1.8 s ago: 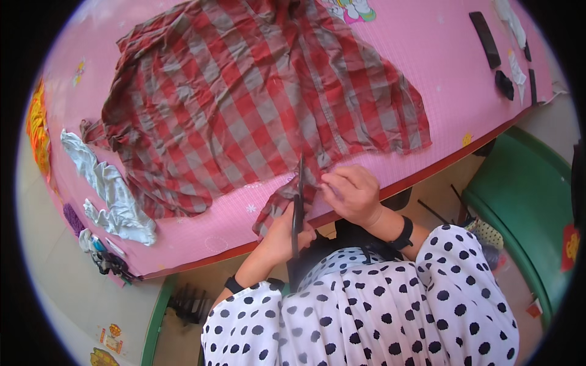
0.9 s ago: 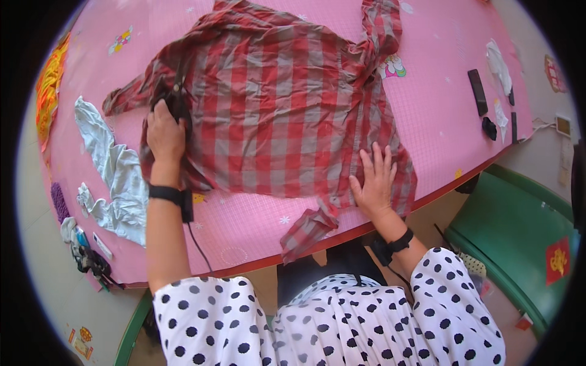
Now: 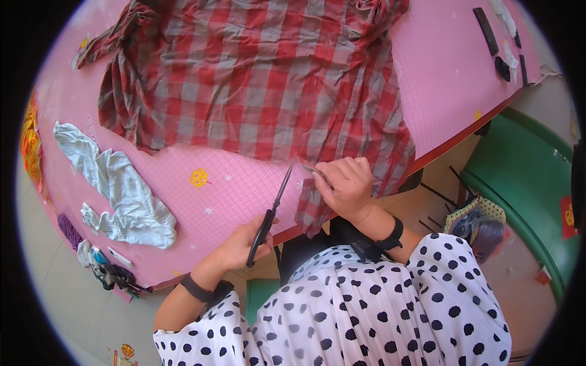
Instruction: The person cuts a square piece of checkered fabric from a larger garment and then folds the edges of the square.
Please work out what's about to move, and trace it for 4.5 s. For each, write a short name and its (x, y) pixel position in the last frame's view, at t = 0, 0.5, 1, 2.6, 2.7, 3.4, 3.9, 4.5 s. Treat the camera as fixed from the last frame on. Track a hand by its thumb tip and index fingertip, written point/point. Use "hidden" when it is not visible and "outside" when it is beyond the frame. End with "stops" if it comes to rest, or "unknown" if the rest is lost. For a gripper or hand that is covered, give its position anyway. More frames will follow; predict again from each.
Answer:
red and grey checkered shirt: (261, 78) (263, 82) (266, 80) (272, 68) (273, 67) (273, 65) stops
black scissors: (272, 212) (284, 197) (287, 191) (306, 172) (307, 171) (310, 161) (310, 156) (314, 147)
left hand: (271, 248)/(275, 223) (283, 229)/(285, 206) (286, 222)/(286, 208) (311, 209)/(313, 187) (313, 207)/(314, 186) (314, 201)/(316, 175) (315, 195)/(317, 172) (318, 187)/(320, 163)
right hand: (318, 175)/(320, 167) (319, 177)/(322, 173) (322, 178)/(324, 173) (341, 176)/(342, 169) (341, 176)/(342, 169) (343, 179)/(345, 171) (343, 179)/(345, 171) (353, 177)/(354, 168)

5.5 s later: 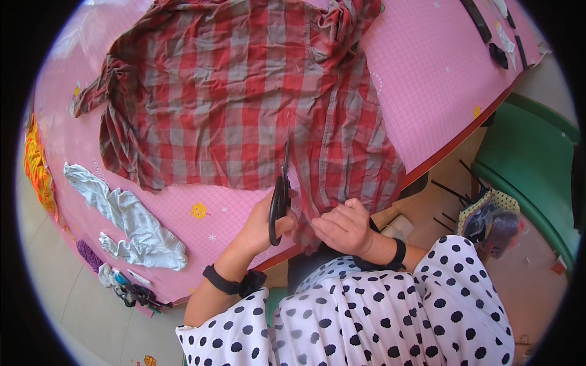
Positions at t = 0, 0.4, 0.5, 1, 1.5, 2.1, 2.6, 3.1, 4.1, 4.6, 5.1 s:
red and grey checkered shirt: (248, 101) (251, 97) (250, 97) (251, 96) (255, 93) (258, 90) (260, 91) (260, 92) (249, 83) (245, 78) (244, 77)
black scissors: (282, 183) (284, 181) (285, 179) (284, 174) (287, 171) (290, 166) (290, 162) (290, 163) (289, 152) (287, 150) (287, 147)
left hand: (290, 222)/(293, 198) (291, 223)/(294, 197) (292, 220)/(295, 193) (292, 215)/(296, 192) (294, 213)/(297, 188) (300, 206)/(304, 183) (300, 206)/(305, 178) (296, 207)/(303, 179) (294, 194)/(298, 175) (292, 193)/(298, 172) (295, 189)/(300, 167)
right hand: (322, 226)/(318, 221) (326, 227)/(321, 222) (324, 227)/(321, 223) (323, 226)/(321, 223) (330, 226)/(328, 221) (339, 231)/(336, 225) (340, 228)/(340, 226) (342, 230)/(341, 226) (343, 201)/(351, 179) (313, 134)/(311, 107) (325, 134)/(319, 122)

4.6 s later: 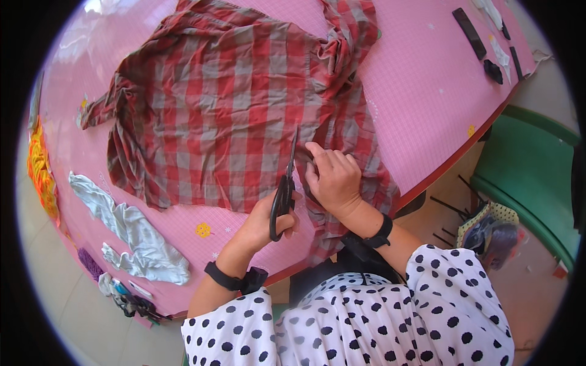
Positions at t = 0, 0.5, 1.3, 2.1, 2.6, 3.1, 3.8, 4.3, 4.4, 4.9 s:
red and grey checkered shirt: (250, 113) (249, 113) (255, 107) (259, 100) (257, 100) (257, 100) (256, 98) (230, 120) (225, 125) (216, 123)
black scissors: (287, 180) (288, 177) (292, 171) (296, 159) (296, 153) (299, 144) (298, 160) (182, 177) (191, 183) (180, 205)
left hand: (292, 219)/(298, 200) (295, 216)/(299, 196) (296, 212)/(301, 187) (302, 199)/(306, 179) (302, 196)/(308, 174) (308, 186)/(309, 173) (305, 207)/(308, 181) (193, 200)/(170, 184) (194, 203)/(172, 186) (191, 224)/(166, 213)
right hand: (312, 166)/(310, 142) (322, 167)/(317, 157) (329, 167)/(324, 160) (334, 166)/(331, 158) (334, 167)/(330, 159) (334, 170)/(330, 162) (340, 168)/(337, 158) (335, 184)/(339, 149) (329, 191)/(332, 157) (363, 186)/(353, 162)

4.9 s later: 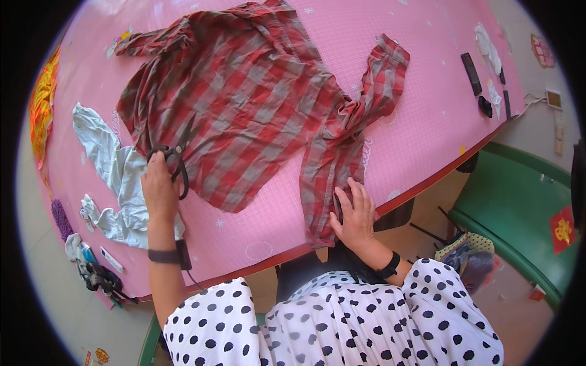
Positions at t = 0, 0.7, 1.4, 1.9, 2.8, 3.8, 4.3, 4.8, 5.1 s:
red and grey checkered shirt: (249, 105) (245, 112) (264, 104) (263, 104) (256, 109) (252, 114) (252, 114) (247, 117) (247, 118)
black scissors: (177, 153) (290, 196) (311, 174) (316, 169) (311, 170) (310, 175) stops
left hand: (176, 175)/(162, 151) (297, 228)/(299, 213) (320, 204)/(319, 193) (324, 198)/(319, 189) (320, 199)/(318, 187) (315, 206)/(312, 184) (315, 205)/(314, 187) (322, 206)/(321, 197) (327, 201)/(323, 198)
right hand: (333, 214)/(336, 189) (321, 175)/(319, 166) (333, 168)/(332, 162) (334, 171)/(333, 164) (339, 144)/(335, 131) (334, 149)/(331, 137) (336, 136)/(332, 121) (334, 143)/(330, 124) (334, 143)/(331, 125)

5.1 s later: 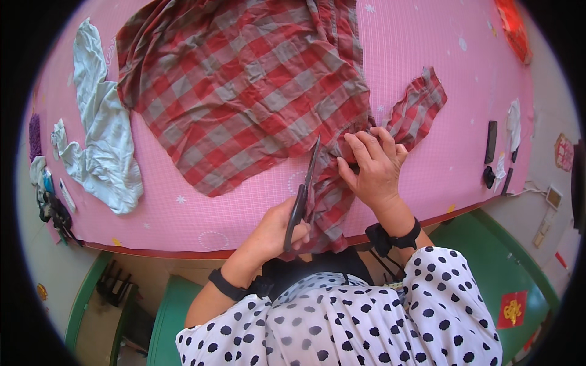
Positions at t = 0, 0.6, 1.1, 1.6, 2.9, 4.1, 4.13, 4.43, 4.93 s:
red and grey checkered shirt: (251, 87) (257, 90) (258, 95) (255, 95) (265, 88) (258, 85) (258, 85) (260, 87) (266, 76)
black scissors: (303, 188) (315, 194) (320, 190) (318, 187) (339, 189) (335, 182) (335, 181) (336, 182) (339, 177)
left hand: (310, 226)/(306, 219) (324, 230)/(320, 218) (329, 227)/(327, 207) (327, 226)/(326, 207) (358, 223)/(353, 210) (355, 221)/(349, 201) (353, 219)/(347, 200) (354, 219)/(347, 202) (359, 217)/(354, 202)
right hand: (344, 160)/(350, 137) (346, 167)/(350, 148) (349, 167)/(350, 150) (346, 167)/(347, 150) (352, 166)/(351, 145) (351, 161)/(349, 156) (349, 159)/(348, 155) (350, 159)/(349, 155) (357, 154)/(356, 147)

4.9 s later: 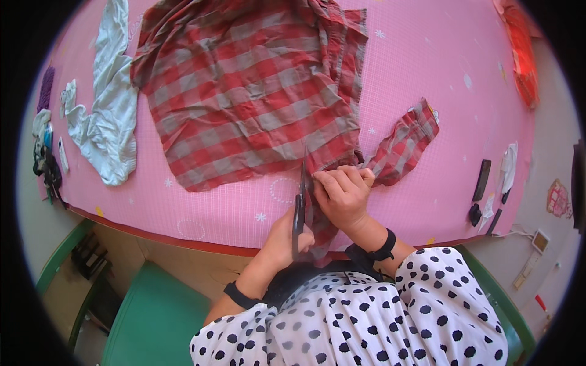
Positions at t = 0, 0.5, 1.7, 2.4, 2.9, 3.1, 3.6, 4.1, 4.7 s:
red and grey checkered shirt: (256, 93) (273, 80) (272, 84) (275, 85) (273, 84) (274, 83) (273, 80) (264, 82) (255, 86)
black scissors: (300, 198) (306, 196) (306, 192) (307, 189) (308, 182) (309, 181) (310, 175) (307, 173) (305, 169)
left hand: (309, 237)/(309, 223) (314, 234)/(315, 231) (314, 229)/(312, 222) (316, 227)/(316, 209) (320, 219)/(318, 202) (320, 220)/(319, 207) (325, 212)/(323, 198) (324, 210)/(324, 209) (321, 207)/(320, 203)
right hand: (319, 181)/(319, 174) (331, 177)/(329, 167) (331, 178)/(331, 170) (332, 180)/(331, 173) (331, 184)/(331, 176) (332, 184)/(332, 176) (331, 186)/(332, 175) (326, 185)/(328, 179) (325, 192)/(326, 181)

